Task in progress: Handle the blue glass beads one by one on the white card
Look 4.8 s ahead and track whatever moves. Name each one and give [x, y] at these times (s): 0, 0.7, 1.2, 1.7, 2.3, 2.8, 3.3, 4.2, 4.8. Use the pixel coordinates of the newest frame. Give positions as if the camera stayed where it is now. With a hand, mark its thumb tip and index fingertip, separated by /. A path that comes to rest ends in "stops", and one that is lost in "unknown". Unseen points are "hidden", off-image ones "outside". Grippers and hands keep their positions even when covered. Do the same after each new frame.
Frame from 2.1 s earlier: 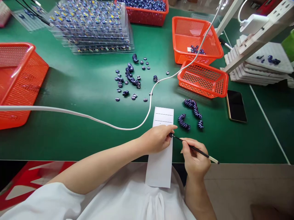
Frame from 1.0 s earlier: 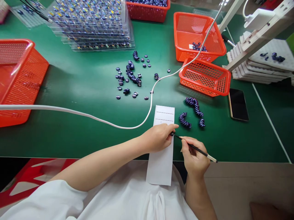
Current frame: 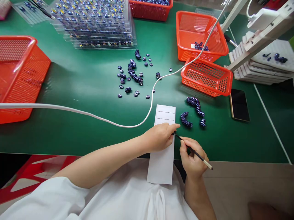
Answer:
black tweezers with pale end: [194, 152] [195, 152] [195, 148] [195, 147] [197, 147] [195, 146] [202, 148] [210, 151] [209, 150]
left hand: [170, 134]/[179, 127] [170, 134]/[180, 125] [171, 134]/[180, 126] [171, 134]/[180, 126] [170, 134]/[180, 125] [171, 135]/[180, 126] [169, 131]/[177, 126] [189, 126]/[191, 129] [181, 131]/[183, 133]
right hand: [181, 143]/[183, 142] [183, 144]/[184, 142] [183, 142]/[184, 140] [183, 141]/[184, 138] [185, 141]/[186, 139] [184, 140]/[185, 139] [191, 141]/[191, 141] [207, 145]/[202, 144] [207, 145]/[203, 144]

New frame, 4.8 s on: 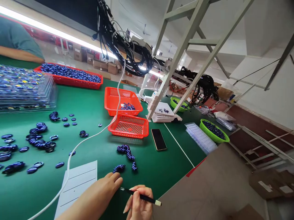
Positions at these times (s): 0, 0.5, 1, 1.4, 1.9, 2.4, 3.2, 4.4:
black tweezers with pale end: [142, 197] [144, 193] [144, 192] [143, 192] [115, 194] [112, 197] [112, 195] [129, 193]
blue glass bead: hidden hidden hidden hidden [68, 209] [68, 213] [69, 213] [93, 197]
short curved stack of blue beads: [119, 169] [114, 168] stops
left hand: [112, 193]/[117, 192] [113, 194]/[114, 193] [113, 191]/[115, 192] [102, 194]/[105, 192] [70, 212]/[72, 209] [74, 213]/[69, 214] [75, 212]/[69, 215] [89, 204]/[96, 196]
right hand: [138, 191]/[137, 194] [140, 189]/[140, 192] [138, 188]/[139, 192] [137, 189]/[139, 189] [100, 200]/[105, 198] [96, 202]/[103, 200] [97, 201]/[104, 200] [120, 193]/[123, 192]

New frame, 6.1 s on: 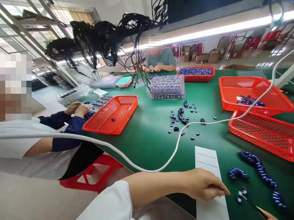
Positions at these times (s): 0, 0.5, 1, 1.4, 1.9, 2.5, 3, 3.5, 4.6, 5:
blue glass bead: hidden hidden hidden [217, 184] [219, 188] [218, 189] [219, 190] [219, 190] [218, 188] [218, 187]
left hand: [220, 196]/[229, 197] [221, 194]/[229, 196] [223, 187]/[224, 187] [222, 190]/[227, 189] [223, 197]/[225, 189] [223, 198]/[224, 190] [222, 197]/[224, 190] [222, 197]/[224, 190] [220, 194]/[223, 188] [221, 193]/[224, 188]

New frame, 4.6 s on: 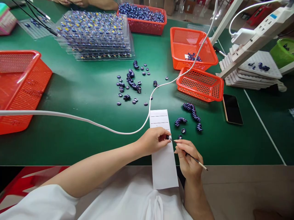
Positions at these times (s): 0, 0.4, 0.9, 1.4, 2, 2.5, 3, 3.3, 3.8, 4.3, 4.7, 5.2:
black tweezers with pale end: [190, 156] [191, 156] [190, 151] [192, 150] [192, 149] [192, 150] [194, 151] [200, 150] [212, 155] [211, 155] [201, 148] [182, 140]
blue glass bead: [180, 137] [180, 137] [180, 137] [180, 137] [180, 137] [180, 137] [180, 137] [180, 137] [180, 137] [165, 135] [152, 132] hidden
left hand: [169, 141]/[171, 136] [169, 140]/[171, 136] [168, 141]/[171, 137] [169, 140]/[171, 136] [170, 141]/[172, 136] [170, 142]/[171, 136] [170, 141]/[171, 135] [142, 113]/[144, 102] [180, 141]/[183, 135] [177, 139]/[176, 140] [156, 132]/[159, 132] [152, 140]/[159, 140]
right hand: [178, 150]/[177, 147] [179, 150]/[178, 148] [179, 146]/[179, 144] [180, 146]/[180, 143] [181, 145]/[181, 141] [181, 146]/[181, 143] [182, 145]/[182, 143] [190, 144]/[192, 144] [207, 149]/[208, 149] [205, 148]/[207, 149] [191, 143]/[191, 142] [173, 137]/[175, 138]

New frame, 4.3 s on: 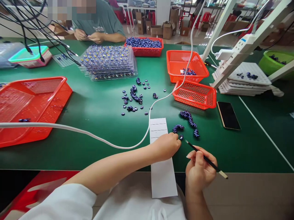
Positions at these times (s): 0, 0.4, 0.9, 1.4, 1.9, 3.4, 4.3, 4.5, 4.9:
black tweezers with pale end: [206, 159] [196, 153] [180, 146] [180, 146] [179, 145] [194, 152] [196, 154] [196, 154] [188, 151]
blue glass bead: [163, 141] [151, 138] hidden hidden hidden [168, 147] [168, 143] [168, 142] [171, 146]
left hand: [175, 145]/[175, 146] [155, 138]/[157, 138] [152, 147]/[158, 146] [153, 148]/[158, 147] [153, 147]/[157, 148] [165, 145]/[168, 144] [167, 148]/[170, 149] [170, 146]/[170, 145] [172, 146]/[175, 146]
right hand: [200, 152]/[202, 153] [187, 148]/[188, 147] [171, 143]/[173, 144] [170, 144]/[173, 144] [169, 143]/[172, 144] [186, 148]/[189, 149] [189, 148]/[192, 150] [191, 151]/[194, 152] [183, 150]/[185, 150]

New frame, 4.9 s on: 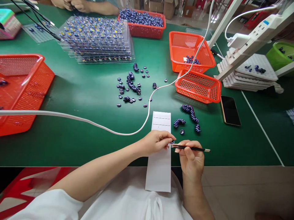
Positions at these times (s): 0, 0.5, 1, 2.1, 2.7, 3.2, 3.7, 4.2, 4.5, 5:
black tweezers with pale end: [191, 148] [190, 148] [189, 148] [193, 149] [193, 149] [192, 155] [192, 153] [192, 152] [191, 151] [198, 151]
blue glass bead: [172, 142] [170, 141] [169, 140] [169, 139] [169, 139] [169, 138] [169, 139] [169, 138] [169, 139] [158, 126]
left hand: [173, 141]/[176, 142] [169, 145]/[175, 142] [168, 144]/[172, 139] [169, 142]/[173, 137] [169, 142]/[173, 137] [168, 141]/[172, 137] [168, 141]/[172, 137] [168, 141]/[173, 137] [168, 141]/[172, 137] [156, 128]/[163, 122]
right hand: [186, 148]/[187, 146] [187, 147]/[188, 146] [185, 147]/[186, 146] [184, 144]/[184, 143] [183, 144]/[183, 143] [179, 150]/[179, 147] [181, 148]/[182, 146] [181, 147]/[182, 146] [180, 147]/[181, 145] [187, 145]/[187, 144]

